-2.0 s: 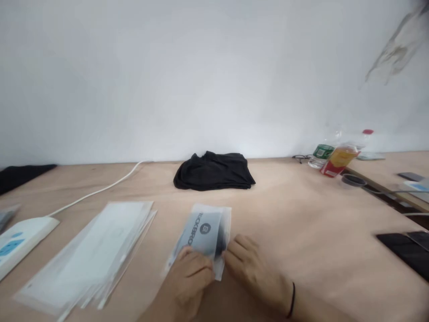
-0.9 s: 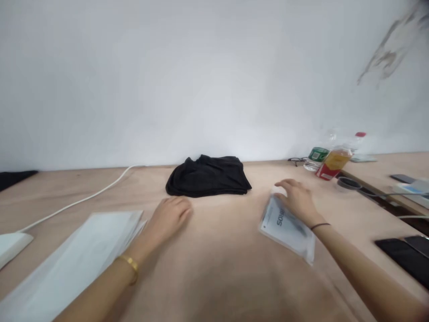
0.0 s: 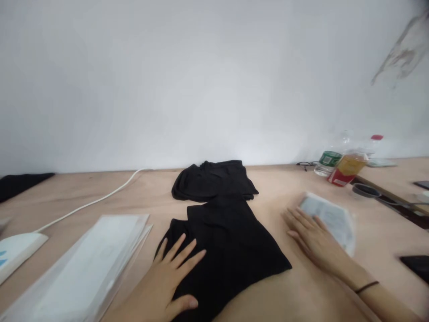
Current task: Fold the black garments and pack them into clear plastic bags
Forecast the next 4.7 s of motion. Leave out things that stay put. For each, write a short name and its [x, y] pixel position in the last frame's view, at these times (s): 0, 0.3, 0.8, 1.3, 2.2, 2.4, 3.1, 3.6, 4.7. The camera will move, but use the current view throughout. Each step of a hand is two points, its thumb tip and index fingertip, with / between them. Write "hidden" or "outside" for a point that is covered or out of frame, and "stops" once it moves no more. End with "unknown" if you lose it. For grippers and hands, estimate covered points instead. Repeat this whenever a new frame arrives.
black garment: [221, 255] [222, 266] [220, 255] [220, 269] [224, 271] [220, 249] [235, 246] [233, 245] [257, 262]
left hand: [196, 300]/[206, 251] [183, 267]/[191, 237] [195, 207]/[199, 206] [200, 226]/[197, 219] [181, 250]/[177, 248] [177, 228]/[175, 229] [215, 260]/[211, 231] [197, 242]/[190, 250] [147, 251]/[144, 247]
right hand: [283, 234]/[275, 216] [260, 235]/[252, 226] [246, 206]/[244, 205] [251, 222]/[247, 217] [253, 278]/[243, 243] [234, 266]/[232, 232] [224, 256]/[223, 218] [210, 280]/[216, 235] [257, 250]/[250, 240]

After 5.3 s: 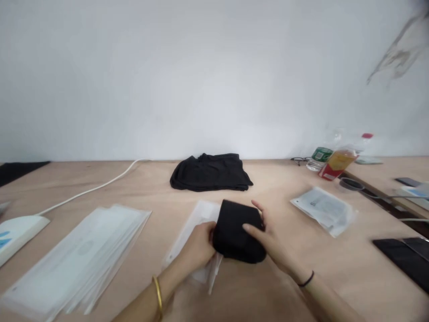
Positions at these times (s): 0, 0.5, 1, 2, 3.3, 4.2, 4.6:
black garment: [239, 232] [234, 240] [235, 239] hidden hidden hidden hidden
clear plastic bag: [193, 237] [201, 228] [201, 232] [198, 253] [302, 209] [301, 195] [301, 195]
black garment: [210, 172] [210, 172] [210, 172] [210, 172] [210, 172] [213, 174] [217, 249]
left hand: [216, 243]/[218, 243] [218, 236]/[218, 243] [226, 235]/[224, 247] [197, 294]/[202, 309] [197, 241]/[204, 221] [167, 193]/[181, 189] [189, 217]/[188, 209]
right hand: [248, 222]/[250, 202] [225, 282]/[218, 239] [237, 241]/[235, 223] [233, 245]/[237, 251] [304, 206]/[308, 194] [266, 190]/[259, 194] [248, 206]/[240, 198]

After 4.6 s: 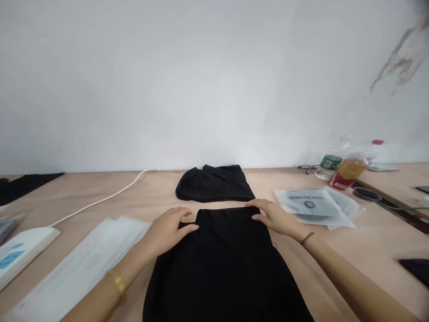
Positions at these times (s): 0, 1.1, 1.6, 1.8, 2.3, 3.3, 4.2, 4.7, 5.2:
black garment: [225, 267] [222, 274] [213, 270] [220, 270] [232, 260] [252, 281] [240, 263] [238, 248] hidden
clear plastic bag: [77, 267] [77, 267] [77, 267] [77, 267] [77, 267] [77, 267] [199, 245] [202, 239] [211, 248]
left hand: [195, 230]/[194, 221] [184, 301]/[188, 281] [170, 240]/[164, 244] [164, 250]/[161, 241] [217, 305]/[217, 265] [177, 266]/[184, 254] [231, 250]/[235, 254] [221, 246]/[221, 254] [233, 252]/[230, 264]
right hand: [256, 218]/[246, 210] [277, 299]/[276, 293] [246, 290]/[239, 241] outside/[193, 254] [230, 279]/[225, 242] [250, 256]/[251, 255] [249, 247]/[247, 224] [223, 292]/[220, 252] [226, 252]/[223, 236]

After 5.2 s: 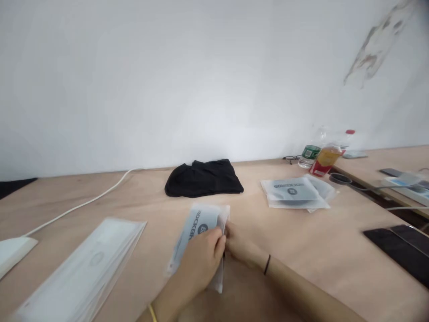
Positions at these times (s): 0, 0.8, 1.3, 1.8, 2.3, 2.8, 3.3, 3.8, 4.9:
clear plastic bag: [199, 240] [206, 258] [213, 263] [304, 197] [306, 203] stops
black garment: [204, 178] [204, 178] [204, 178] [204, 178] [203, 178] [212, 245] [208, 248] [206, 260] [207, 236]
left hand: [222, 242]/[220, 254] [191, 317]/[199, 316] [205, 299]/[218, 271] [186, 241]/[192, 227] [183, 188]/[187, 191] [178, 271]/[185, 245] [183, 208]/[186, 211] [193, 222]/[188, 218] [188, 229]/[186, 211]
right hand: [215, 243]/[212, 228] [248, 235]/[242, 240] [226, 236]/[223, 216] [287, 204]/[288, 191] [241, 181]/[238, 184] [247, 240]/[237, 234] [234, 199]/[236, 203] [238, 220]/[238, 217] [219, 247]/[223, 214]

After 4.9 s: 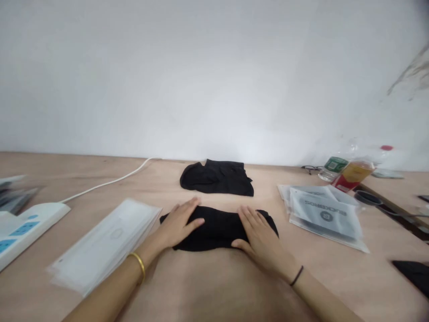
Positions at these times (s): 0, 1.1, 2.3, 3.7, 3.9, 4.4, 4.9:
black garment: [220, 228] [241, 228] [247, 231] hidden hidden hidden hidden
clear plastic bag: [104, 243] [104, 243] [113, 239] [208, 236] [208, 240] [201, 242] [195, 243]
left hand: [201, 218]/[200, 202] [205, 232]/[203, 227] [131, 231]/[129, 238] [230, 234]/[226, 245] [217, 278]/[214, 275] [204, 280]/[211, 288] [203, 280]/[214, 293]
right hand: [230, 241]/[236, 210] [218, 257]/[219, 220] [245, 220]/[239, 205] unknown

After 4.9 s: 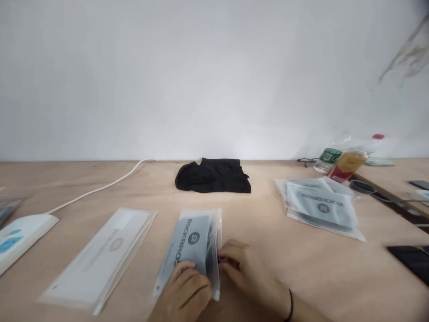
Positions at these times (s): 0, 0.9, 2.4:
clear plastic bag: [191, 249] [213, 260] [319, 215]
black garment: [213, 175] [213, 175] [215, 225]
right hand: [220, 269]/[214, 277] [240, 262]/[231, 231] [260, 231]/[253, 226]

